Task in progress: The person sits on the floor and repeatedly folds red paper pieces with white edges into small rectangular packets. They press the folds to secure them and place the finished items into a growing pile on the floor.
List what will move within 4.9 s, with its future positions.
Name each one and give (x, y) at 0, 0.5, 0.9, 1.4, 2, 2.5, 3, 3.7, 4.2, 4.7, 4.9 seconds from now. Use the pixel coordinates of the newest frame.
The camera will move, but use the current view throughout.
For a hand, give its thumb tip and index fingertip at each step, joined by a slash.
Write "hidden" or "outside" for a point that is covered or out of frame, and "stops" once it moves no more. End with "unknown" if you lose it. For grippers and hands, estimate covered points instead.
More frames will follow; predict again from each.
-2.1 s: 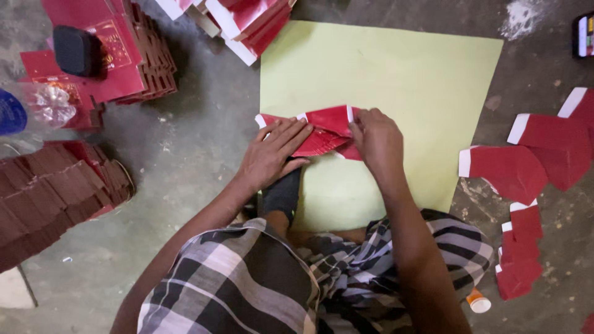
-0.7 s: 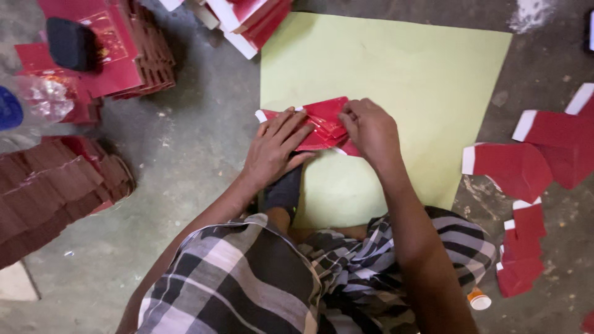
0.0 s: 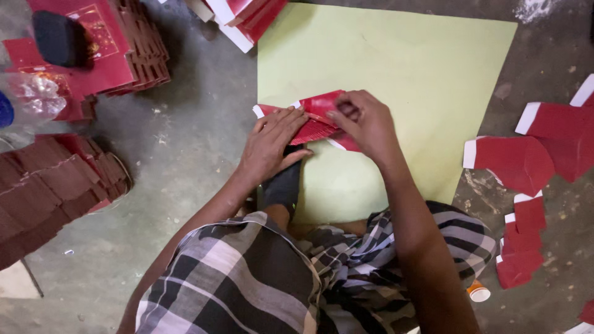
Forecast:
left hand: (309, 155)/(305, 117) (309, 152)/(305, 113) (307, 153)/(305, 117) (307, 153)/(303, 119) (305, 154)/(302, 116) (306, 155)/(300, 115) (305, 154)/(297, 114) (303, 154)/(293, 115) stops
right hand: (338, 112)/(344, 104) (341, 114)/(350, 102) (334, 111)/(339, 103) (327, 121)/(336, 101) (330, 109)/(338, 98) (329, 109)/(337, 96) (323, 111)/(332, 98) (318, 108)/(328, 97) (316, 108)/(324, 96) (313, 108)/(321, 99) (310, 106)/(322, 96)

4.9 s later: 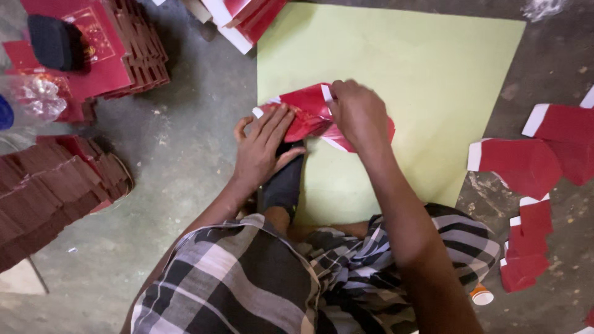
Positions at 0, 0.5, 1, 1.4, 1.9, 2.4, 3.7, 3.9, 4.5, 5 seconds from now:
stack of red paper packets with white edges: (313, 115) (312, 113) (307, 109) (303, 114) (302, 115) (302, 116) (293, 111) (299, 109) (299, 121) (334, 114)
left hand: (303, 150)/(291, 112) (282, 133)/(290, 112) (279, 134)/(286, 111) (277, 133)/(284, 110) (279, 136)/(282, 111) (278, 137)/(280, 112) (275, 132)/(270, 109) (278, 132)/(270, 109) (277, 124)/(267, 100) (295, 117)/(291, 89)
right hand: (313, 104)/(325, 94) (314, 102)/(324, 90) (310, 105)/(319, 91) (308, 105)/(316, 92) (306, 103)/(314, 90) (302, 102)/(309, 91) (297, 99)/(302, 87) (294, 101)/(302, 86) (297, 98)/(299, 88) (307, 132)/(307, 108)

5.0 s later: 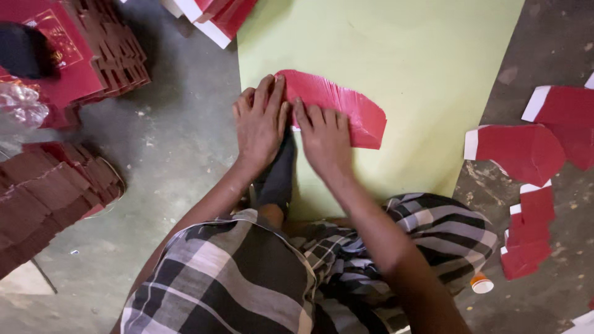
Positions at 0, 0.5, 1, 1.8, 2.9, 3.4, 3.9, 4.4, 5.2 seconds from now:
stack of red paper packets with white edges: (327, 100) (326, 104) (327, 107) (330, 108) (353, 153) (347, 155) (339, 120) (337, 119) (323, 129)
left hand: (287, 107)/(280, 78) (296, 109)/(282, 77) (299, 108)/(280, 72) (310, 133)/(319, 95) (348, 167)/(347, 153) (335, 166)/(342, 161) (318, 144)/(330, 108) (310, 117)/(318, 104) (305, 114)/(313, 109)
right hand: (300, 121)/(298, 96) (310, 115)/(335, 100) (359, 122)/(371, 116) (370, 182)/(383, 180) (394, 152)/(404, 128) (376, 158)/(413, 126) (369, 178)/(412, 145) (391, 147)/(402, 102) (377, 142)/(390, 106)

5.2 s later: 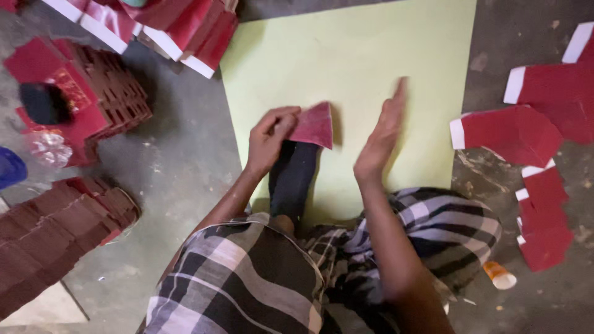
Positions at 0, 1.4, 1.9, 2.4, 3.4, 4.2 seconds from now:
stack of red paper packets with white edges: (311, 125) (321, 111) (326, 102) (313, 116) (411, 157) outside
left hand: (290, 114)/(298, 108) (318, 129)/(310, 107) (323, 107)/(318, 102) (325, 111)/(317, 101) (407, 169)/(392, 127) outside
right hand: (361, 128)/(373, 91) (369, 110)/(336, 101) (385, 65)/(371, 59) (325, 80)/(334, 54) (467, 248)/(517, 202) outside

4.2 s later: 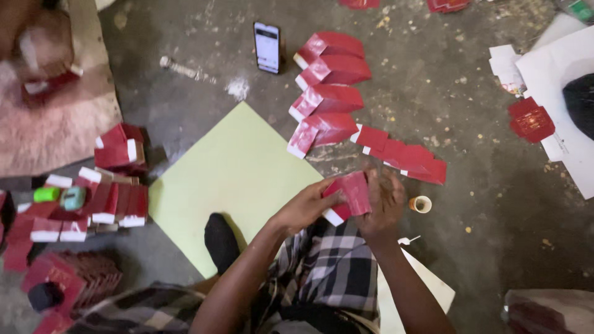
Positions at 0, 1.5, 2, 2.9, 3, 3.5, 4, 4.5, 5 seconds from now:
stack of red paper packets with white edges: (348, 196) (350, 160) (349, 161) (346, 166) (344, 170) (348, 164) (333, 169) stops
smaller bunch of red paper packets with white edges: (401, 155) (401, 155) (401, 155) (401, 155) (401, 155) (401, 155) (409, 174) (414, 175) (434, 168)
left hand: (344, 197)/(353, 180) (342, 156)/(339, 153) (340, 172)/(342, 155) (337, 176)/(339, 159) (336, 175)/(339, 158) (346, 162)/(345, 152) (394, 173)/(403, 157) (405, 187)/(417, 168) (392, 179)/(402, 155)
right hand: (344, 195)/(372, 169) (352, 161)/(355, 156) (347, 164)/(356, 160) (353, 169)/(362, 177) (353, 168)/(360, 175) (431, 180)/(431, 186) (448, 182)/(445, 186) (422, 177)/(428, 173) (427, 173)/(446, 162)

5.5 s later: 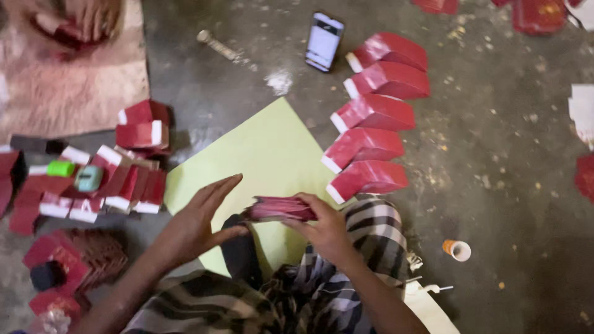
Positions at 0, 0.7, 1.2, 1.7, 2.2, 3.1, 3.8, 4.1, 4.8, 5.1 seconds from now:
smaller bunch of red paper packets with white edges: (281, 208) (211, 210) (209, 209) (211, 230) (214, 216) (213, 206) (213, 215) (212, 213) (192, 193) (204, 216)
left hand: (248, 231)/(244, 174) (215, 226)/(202, 205) (216, 224)/(201, 202) (211, 226)/(223, 213) (205, 226)/(214, 213) (202, 209)/(209, 204) (202, 212)/(203, 208) (215, 223)/(200, 208) (197, 203)/(187, 196) (216, 226)/(206, 211)
right hand: (289, 221)/(297, 196) (225, 239)/(214, 209) (206, 216)/(210, 186) (206, 215)/(204, 188) (225, 201)/(225, 179) (220, 203)/(227, 179) (216, 198)/(224, 174) (215, 188)/(218, 171) (195, 225)/(208, 204) (218, 225)/(216, 192)

